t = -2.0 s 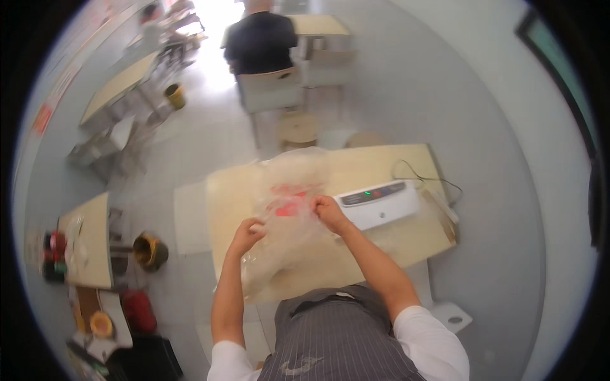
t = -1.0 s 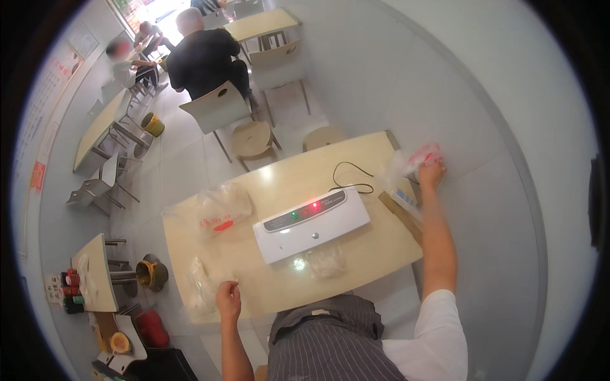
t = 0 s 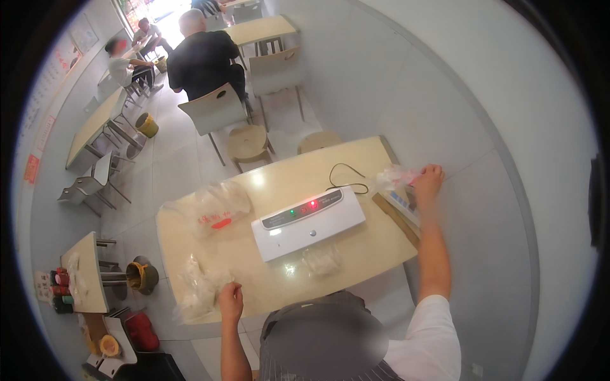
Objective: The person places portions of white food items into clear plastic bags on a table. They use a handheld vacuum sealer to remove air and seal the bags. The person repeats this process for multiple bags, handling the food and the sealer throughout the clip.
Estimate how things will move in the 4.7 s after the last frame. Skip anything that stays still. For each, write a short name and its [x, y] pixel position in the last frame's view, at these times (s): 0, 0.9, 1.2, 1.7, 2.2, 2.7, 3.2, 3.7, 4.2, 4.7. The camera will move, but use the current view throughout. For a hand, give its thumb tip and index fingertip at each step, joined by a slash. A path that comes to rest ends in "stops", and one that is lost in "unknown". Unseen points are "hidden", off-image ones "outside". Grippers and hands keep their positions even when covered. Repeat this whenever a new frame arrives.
left hand: [238, 289]/[238, 287] [266, 291]/[265, 286] [274, 297]/[272, 293] [277, 294]/[276, 291] [277, 293]/[275, 292] [273, 291]/[271, 290] [273, 290]/[268, 288] [271, 288]/[267, 287] [310, 264]/[297, 269] [315, 262]/[297, 267]
right hand: [424, 174]/[424, 171] [357, 217]/[364, 207] [357, 224]/[366, 212] [356, 227]/[366, 217] [344, 238]/[340, 221] [334, 246]/[322, 232] [330, 245]/[317, 234] [328, 244]/[316, 232] [322, 243]/[307, 235] [322, 242]/[309, 233]

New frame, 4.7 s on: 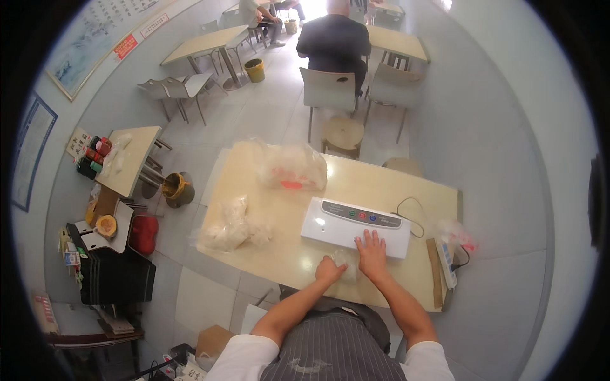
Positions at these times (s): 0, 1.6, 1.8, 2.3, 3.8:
clear pouch of white food: [345, 266] [235, 228] [259, 182] [295, 153] hidden
large filled plastic bag with red print: [291, 168] [291, 168] [295, 161] [284, 162] [272, 167]
left hand: [346, 267]/[328, 262] [249, 238]/[249, 227] [265, 186]/[270, 176] [303, 163]/[303, 158] [243, 239]/[240, 228]
right hand: [364, 253]/[358, 238] [356, 198]/[362, 174] [313, 159]/[327, 138] [312, 167]/[311, 143] [275, 244]/[278, 243]

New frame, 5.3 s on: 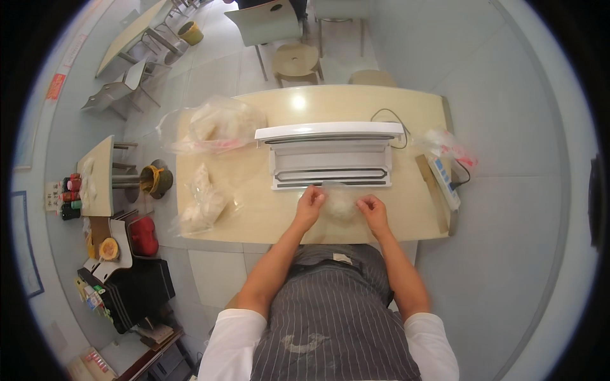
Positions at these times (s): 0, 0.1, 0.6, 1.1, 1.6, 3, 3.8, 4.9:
left hand: [323, 197]/[321, 196] [318, 198]/[316, 199] [308, 194]/[311, 182] [312, 188]/[310, 177] [333, 188]/[334, 174] [276, 153]/[271, 156] [274, 153]/[269, 160] [269, 220]/[255, 204]
right hand: [358, 204]/[359, 202] [358, 197]/[357, 199] [352, 186]/[350, 176] [351, 186]/[352, 172] [363, 133]/[350, 116] [389, 151]/[395, 156] [389, 153]/[395, 157] [398, 207]/[405, 196]

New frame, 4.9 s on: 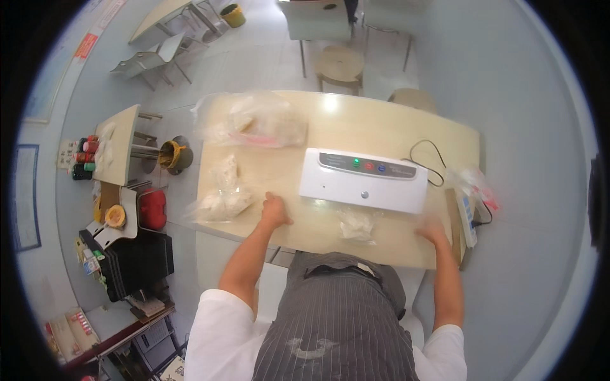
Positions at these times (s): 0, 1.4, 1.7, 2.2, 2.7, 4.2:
left hand: [289, 223]/[278, 204] [294, 220]/[283, 203] [294, 220]/[284, 203] [301, 218]/[291, 202] [265, 224]/[264, 219] [256, 188]/[255, 188]
right hand: [416, 232]/[425, 222] [413, 231]/[429, 217] [415, 231]/[429, 216] [425, 229]/[435, 224] [304, 214]/[307, 208] [326, 238]/[333, 225]

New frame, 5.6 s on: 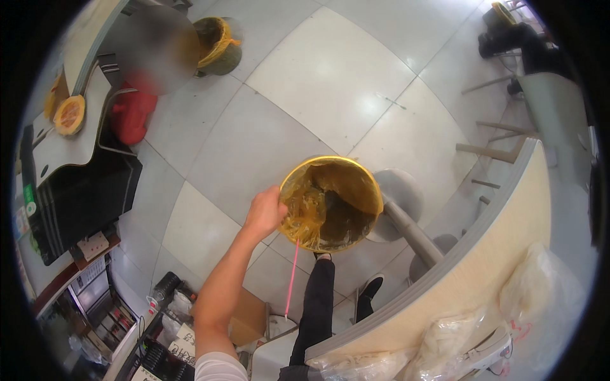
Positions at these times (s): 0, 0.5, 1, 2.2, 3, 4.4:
clear pouch of white food: [453, 366] [453, 366] [453, 366] [453, 366] [456, 364] [532, 353]
large filled plastic bag with red print: [541, 300] [541, 300] [541, 300] [541, 300] [541, 300] [538, 349]
trash bin with yellow liner: [330, 205] [359, 200] [378, 206] hidden hidden hidden
left hand: [280, 205]/[276, 201] [327, 203]/[324, 197] [341, 207]/[338, 201] [431, 360]/[429, 352] [454, 353]/[449, 344] [517, 282]/[532, 244]
right hand: [432, 349]/[439, 342] [430, 371]/[437, 366] [429, 367]/[433, 363] [468, 358]/[480, 352] [477, 352]/[487, 346] [523, 378]/[549, 354]

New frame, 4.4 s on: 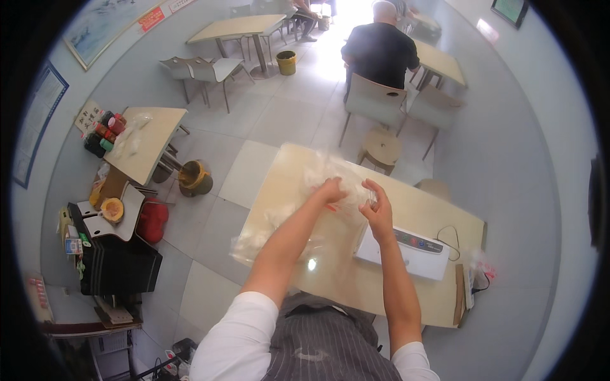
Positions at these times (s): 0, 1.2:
large filled plastic bag with red print: [335, 186] [325, 197]
left hand: [342, 192]/[332, 173] [187, 277]/[187, 276]

